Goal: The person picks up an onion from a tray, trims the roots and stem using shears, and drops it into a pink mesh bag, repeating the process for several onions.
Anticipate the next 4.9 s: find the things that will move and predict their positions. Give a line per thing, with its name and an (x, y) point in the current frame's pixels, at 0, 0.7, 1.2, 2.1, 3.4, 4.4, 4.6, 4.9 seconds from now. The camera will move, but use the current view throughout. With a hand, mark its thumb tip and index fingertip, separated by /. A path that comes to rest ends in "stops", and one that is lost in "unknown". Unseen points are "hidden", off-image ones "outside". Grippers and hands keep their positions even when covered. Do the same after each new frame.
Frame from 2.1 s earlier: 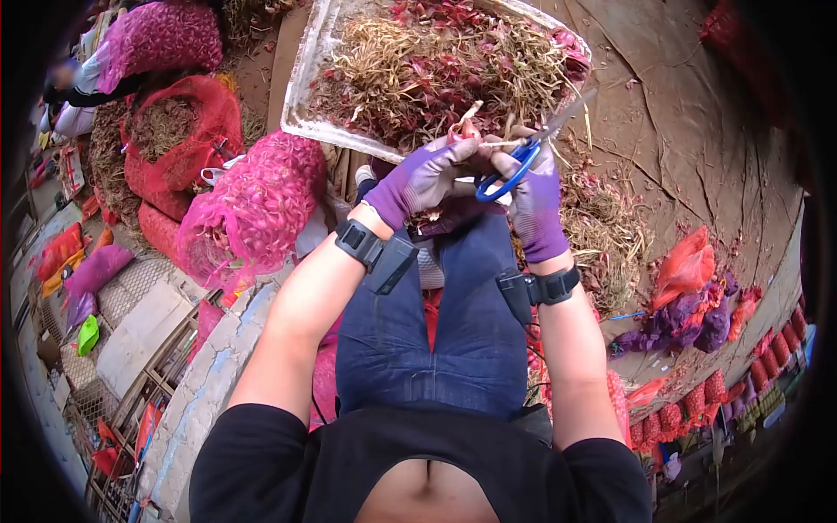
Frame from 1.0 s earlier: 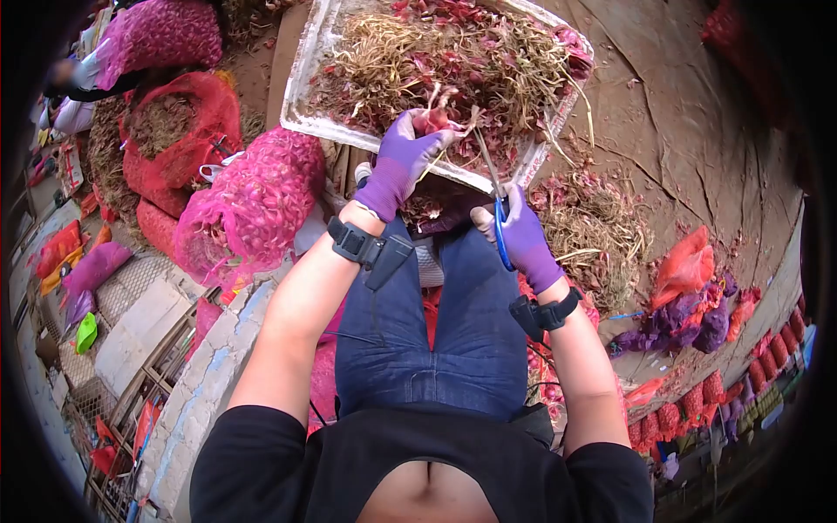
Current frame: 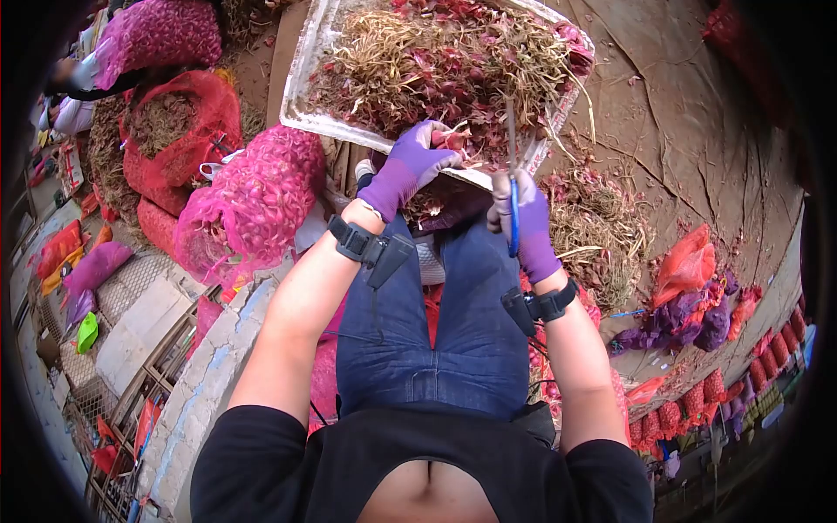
blue-handled shears: (513, 180) (503, 196) (503, 151) (441, 144) (485, 202) (466, 215) (498, 179) (493, 157)
small red onion cluster: (446, 139) (441, 143) (457, 143) (359, 124) (424, 144) (428, 156) (428, 151) (435, 167)
left hand: (452, 156)/(450, 137) (448, 164)/(445, 147) (465, 145)/(474, 144) (377, 130)/(385, 121) (432, 125)/(434, 142) (435, 146)/(431, 146) (425, 126)/(429, 142) (436, 132)/(438, 167)
right hand: (491, 187)/(496, 185) (486, 205)/(504, 196) (470, 165)/(491, 143) (414, 160)/(436, 145) (458, 220)/(489, 202) (459, 209)/(458, 242) (481, 173)/(478, 192) (460, 164)/(477, 144)

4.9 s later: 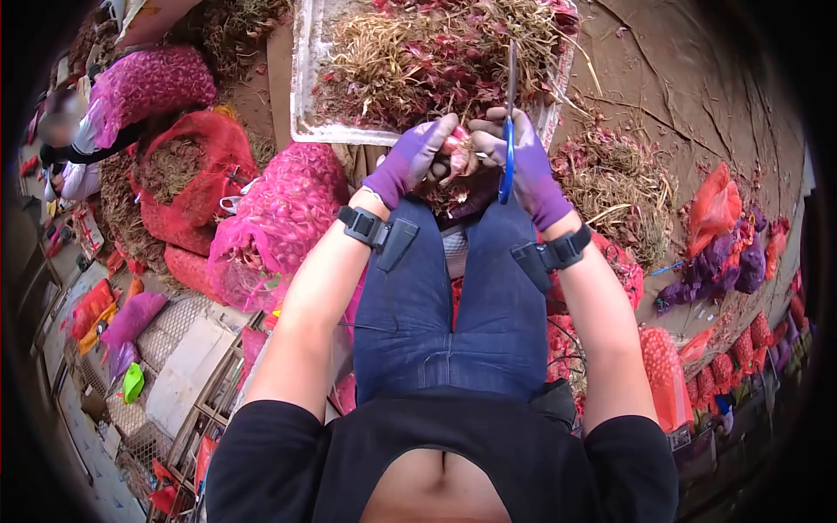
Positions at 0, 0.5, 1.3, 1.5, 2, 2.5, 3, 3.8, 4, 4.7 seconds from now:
blue-handled shears: (510, 124) (519, 109) (509, 93) (504, 96) (507, 102) (517, 107) (513, 110) (475, 118) (476, 114) (490, 123)
small red onion cluster: (456, 145) (463, 133) (466, 111) (464, 107) (467, 114) (468, 117) (458, 145) (433, 145) (429, 129) (416, 127)
left hand: (450, 112)/(459, 145) (471, 106)/(469, 126) (455, 95)/(463, 92) (463, 111)/(461, 95) (462, 118)/(457, 114) (467, 113)/(475, 109) (446, 122)/(458, 131) (422, 142)/(437, 113) (418, 137)/(438, 115) (410, 119)/(427, 115)
right hand: (481, 136)/(492, 116) (481, 126)/(492, 98) (479, 92)/(493, 83) (472, 101)/(487, 90) (477, 107)/(492, 96) (484, 119)/(501, 94) (484, 121)/(492, 104) (450, 134)/(462, 108) (450, 124)/(465, 101) (462, 141)/(475, 118)

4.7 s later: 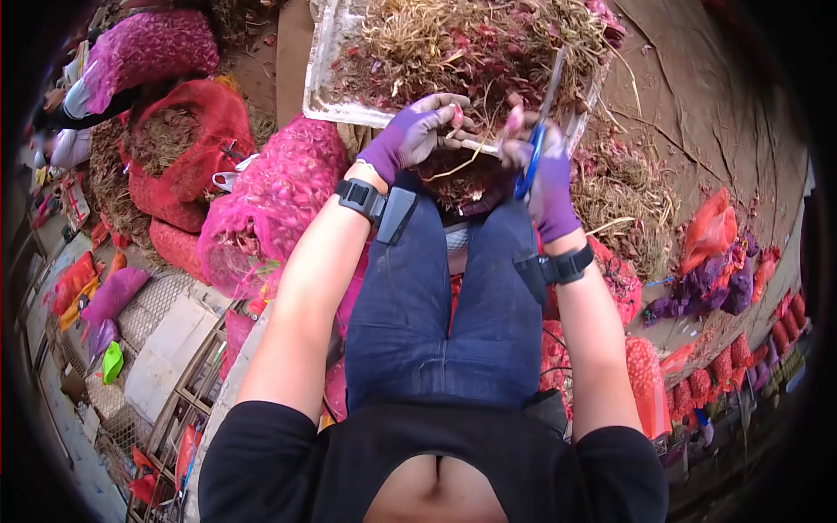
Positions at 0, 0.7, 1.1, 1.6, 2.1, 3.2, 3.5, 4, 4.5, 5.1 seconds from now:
blue-handled shears: (540, 127) (534, 119) (525, 124) (559, 128) (536, 138) (545, 127) (537, 125) (528, 122) (525, 133) (530, 134)
small red onion cluster: (456, 118) (474, 120) (487, 134) (499, 123) (488, 134) (492, 134) (495, 138) (491, 143) (487, 147) (497, 142)
left hand: (454, 109)/(468, 107) (466, 98)/(483, 104) (484, 110)/(496, 131) (484, 120)/(495, 118) (490, 145)/(489, 126) (491, 116)/(501, 118) (495, 114)/(507, 125) (489, 115)/(501, 131) (495, 141)/(498, 102) (492, 130)/(500, 111)
right hand: (510, 141)/(523, 118) (505, 139)/(513, 115) (501, 133)/(519, 115) (525, 132)/(539, 119) (504, 147)/(523, 132) (519, 132)/(535, 117) (509, 131)/(527, 116) (505, 142)/(526, 113) stops

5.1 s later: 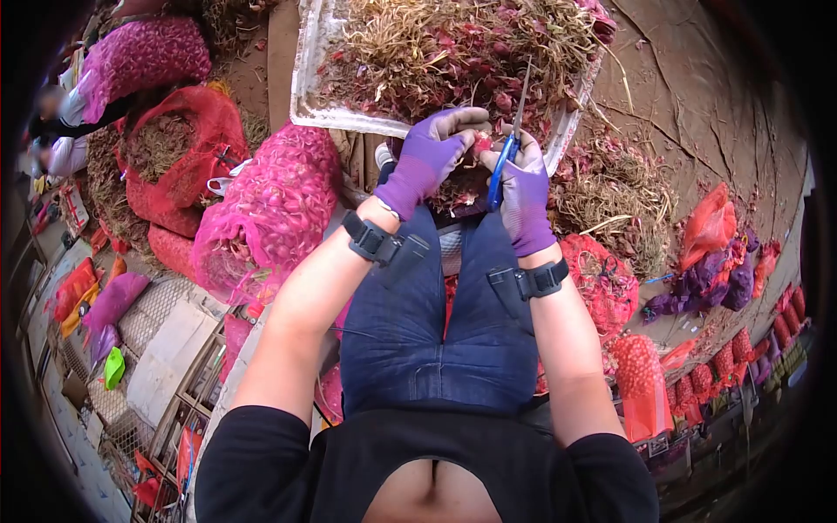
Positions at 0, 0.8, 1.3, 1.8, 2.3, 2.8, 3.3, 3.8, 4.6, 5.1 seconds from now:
blue-handled shears: (514, 136) (521, 134) (518, 126) (539, 135) (564, 142) (587, 126) (575, 128) (526, 132) (517, 143) (510, 190)
small red onion cluster: (480, 145) (487, 151) (491, 144) (503, 145) (522, 146) (498, 111) hidden hidden (479, 136) (456, 141)
left hand: (474, 133)/(483, 112) (478, 137)/(478, 133) (485, 132)/(488, 132) (487, 156)/(497, 145) (504, 144)/(503, 142) (475, 99)/(493, 102) (477, 105)/(488, 112) (497, 135)/(510, 126) (467, 111)/(504, 130) (471, 160)/(473, 145)
right hand: (486, 151)/(506, 129) (498, 154)/(518, 127) (494, 148)/(516, 119) (511, 149)/(534, 127) (533, 153)/(550, 131) (549, 133)/(574, 113) (544, 132)/(548, 116) (508, 137)/(497, 133) (491, 158)/(513, 133) (492, 214)/(509, 185)

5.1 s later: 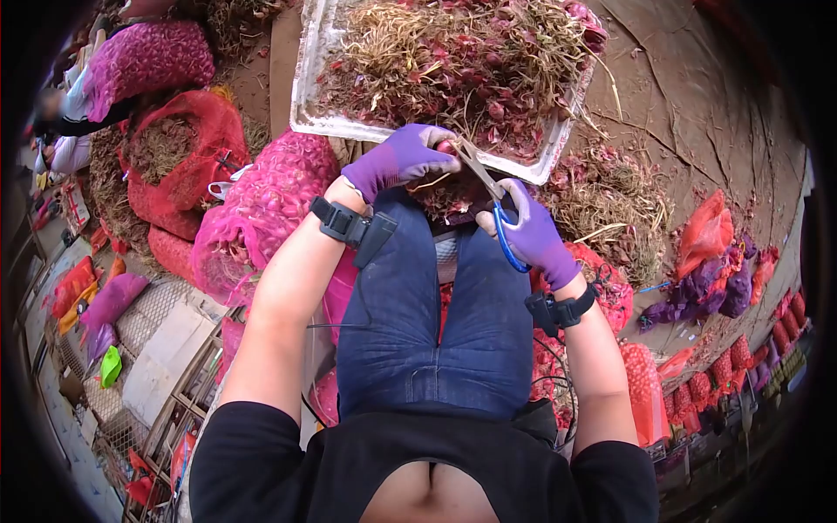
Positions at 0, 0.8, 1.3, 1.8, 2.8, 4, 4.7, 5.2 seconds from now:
blue-handled shears: (497, 196) (505, 106) (510, 105) (465, 116) (537, 129) (523, 147) (560, 126) (527, 130)
small red onion cluster: (446, 149) (383, 153) hidden hidden hidden hidden hidden hidden
red onion: hidden hidden hidden (435, 131) (484, 158) (492, 149) (496, 145) (492, 133)
left hand: (459, 167)/(463, 153) (398, 169)/(407, 165) (234, 284)/(237, 283) (311, 197)/(315, 156) (484, 132)/(500, 140) (484, 138)/(495, 148) (491, 133)/(508, 137) (484, 126)/(502, 117)
right hand: (480, 219)/(497, 191) (488, 119)/(509, 110) (494, 122)/(509, 108) (437, 146)/(447, 121) (505, 144)/(524, 119) (509, 161)/(523, 131) (525, 138)/(534, 121) (513, 145)/(528, 117)

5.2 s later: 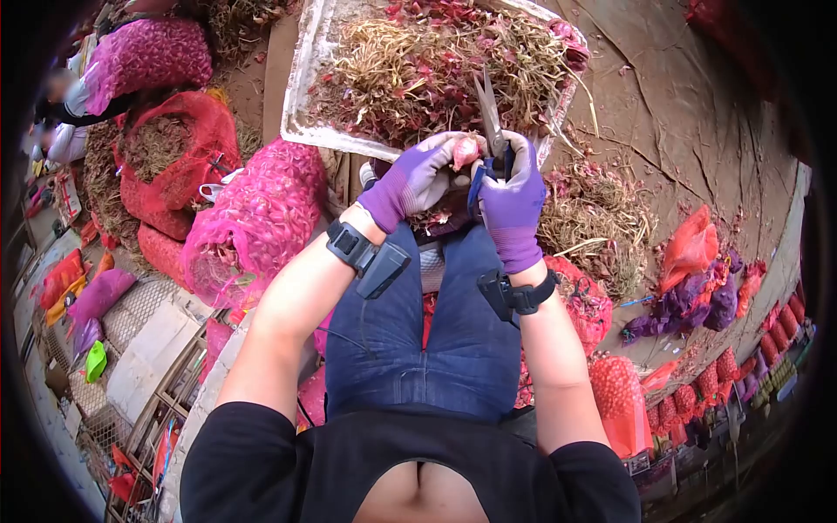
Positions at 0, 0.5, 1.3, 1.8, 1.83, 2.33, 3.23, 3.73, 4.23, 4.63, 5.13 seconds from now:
blue-handled shears: (498, 148) (520, 156) (522, 234) (551, 276) (553, 280) (584, 265) (544, 240) (462, 196) (390, 205) (392, 212) (436, 207)
red onion: (466, 150) (468, 172) (464, 188) (491, 241) (489, 242) (477, 249) (453, 221) (400, 219) (355, 215) (345, 223) (370, 228)
left hand: (457, 144)/(476, 136) (462, 155)/(486, 145) (445, 165)/(477, 162) (470, 215)/(496, 224) (468, 217)/(494, 226) (450, 219)/(475, 230) (443, 197)/(468, 210) (391, 173)/(411, 193) (349, 176)/(364, 217) (344, 207)/(349, 217) (371, 242)/(369, 204)
right hand: (484, 163)/(499, 136) (492, 163)/(511, 143) (489, 270)/(522, 217) (522, 301)/(547, 273) (525, 304)/(546, 279) (537, 290)/(575, 258) (501, 257)/(540, 228) (423, 205)/(446, 169) (352, 218)/(381, 182) (350, 221)/(379, 186) (385, 221)/(424, 183)

